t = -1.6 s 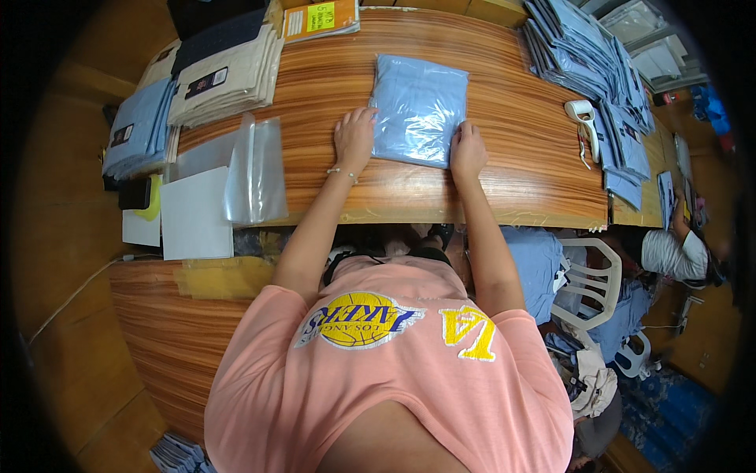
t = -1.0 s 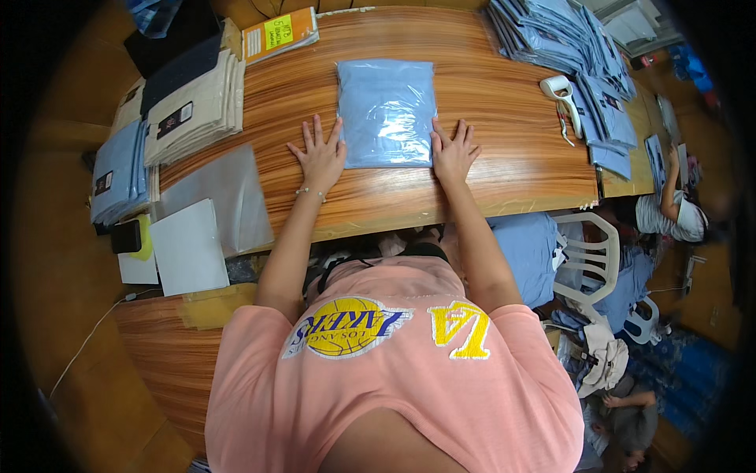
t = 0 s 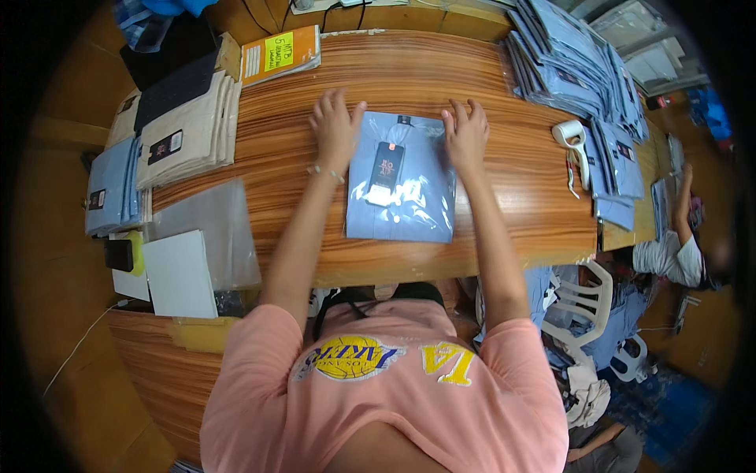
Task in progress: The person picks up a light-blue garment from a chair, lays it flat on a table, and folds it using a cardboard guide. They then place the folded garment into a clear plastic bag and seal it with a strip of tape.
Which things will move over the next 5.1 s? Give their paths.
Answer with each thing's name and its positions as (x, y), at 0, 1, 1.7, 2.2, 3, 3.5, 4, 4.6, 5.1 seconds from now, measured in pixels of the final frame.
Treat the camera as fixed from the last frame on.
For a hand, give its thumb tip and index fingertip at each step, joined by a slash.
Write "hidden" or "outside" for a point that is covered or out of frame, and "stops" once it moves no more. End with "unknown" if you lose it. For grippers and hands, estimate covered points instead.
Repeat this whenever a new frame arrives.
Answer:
light-blue garment in clear plastic bag: (402, 177) (404, 174) (404, 174) (404, 174) (411, 195) (448, 200) (431, 202) stops
left hand: (369, 106)/(354, 92) (403, 137)/(400, 120) (392, 127)/(377, 106) (400, 133)/(379, 107) (395, 151)/(386, 126) (373, 171)/(399, 170) (210, 276)/(213, 278) (239, 283)/(237, 277) (244, 277)/(241, 273)
right hand: (443, 113)/(451, 101) (408, 136)/(411, 121) (408, 132)/(419, 113) (403, 133)/(419, 115) (427, 141)/(432, 118) (474, 182)/(457, 174) (486, 169)/(495, 145) (346, 241)/(344, 224) (333, 232)/(334, 217)

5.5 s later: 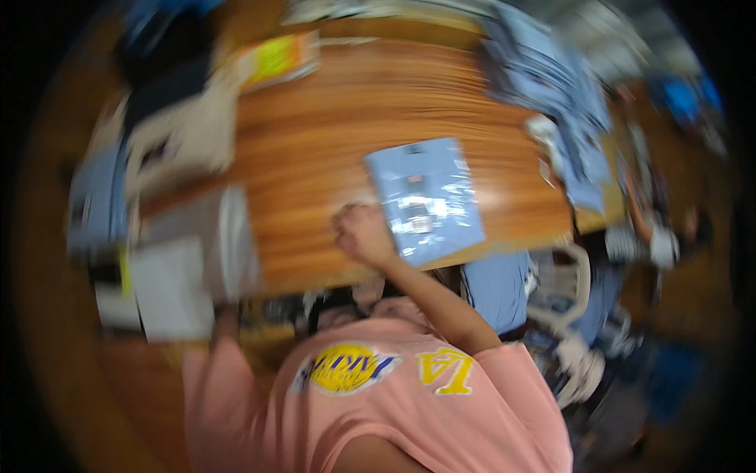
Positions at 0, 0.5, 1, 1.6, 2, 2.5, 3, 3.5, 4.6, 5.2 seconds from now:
light-blue garment in clear plastic bag: (425, 200) (425, 200) (425, 200) (425, 200) (425, 200) (425, 200) (425, 200) (425, 200) (425, 200) (440, 205)
white fabric tie strip: hidden hidden hidden (248, 269) (250, 268) (267, 268) (267, 273) (202, 307) (386, 131) (458, 194)
left hand: (244, 279)/(240, 275) (249, 291)/(244, 289) (251, 292)/(244, 290) (242, 292)/(232, 283) (239, 290)/(238, 289) (232, 288)/(233, 291) (236, 299)/(231, 289) (167, 350)/(172, 345) (308, 142)/(296, 149) (409, 208)/(391, 182)
right hand: (347, 233)/(347, 224) (358, 219)/(355, 205) (358, 218)/(355, 204) (352, 221)/(349, 208) (246, 302)/(249, 293) (266, 294)/(273, 297) (262, 293)/(267, 295) (257, 298)/(252, 288) (486, 126)/(490, 126) (496, 177)/(498, 171)

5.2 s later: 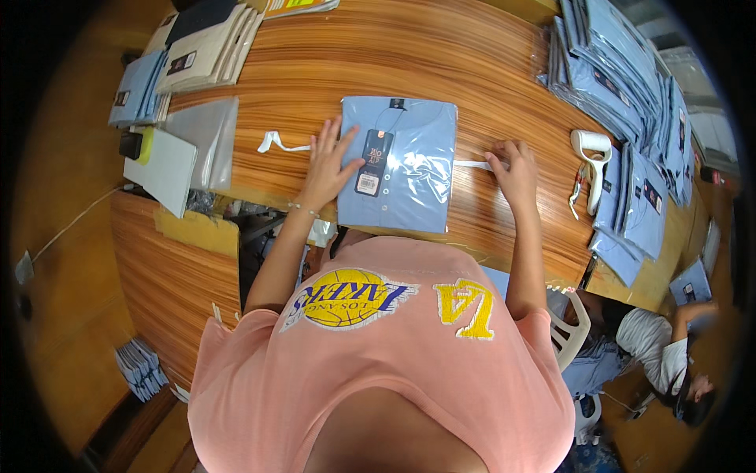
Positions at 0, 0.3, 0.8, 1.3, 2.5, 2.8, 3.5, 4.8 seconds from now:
white fabric tie strip: (458, 163) (340, 146) stops
stack of bagged light-blue shirts: (137, 89) (137, 89) (137, 89) (142, 88) (123, 98) (315, 116) (434, 19) (439, 30)
stack of bagged light-blue shirts: hidden hidden hidden hidden hidden (109, 117) (129, 107) (84, 119)
left hand: (360, 157)/(351, 126) (320, 136)/(294, 102) (115, 131)/(122, 124) (130, 103)/(135, 102) (108, 147)/(108, 141) (263, 135)/(256, 119) (150, 93)/(138, 119) (91, 130)/(90, 131)
right hand: (488, 154)/(497, 149) (482, 146)/(486, 141) (472, 128)/(474, 125) (221, 132)/(223, 124) (255, 93)/(263, 82) (369, 82)/(359, 84) (461, 35)/(451, 30) (453, 44)/(448, 42)

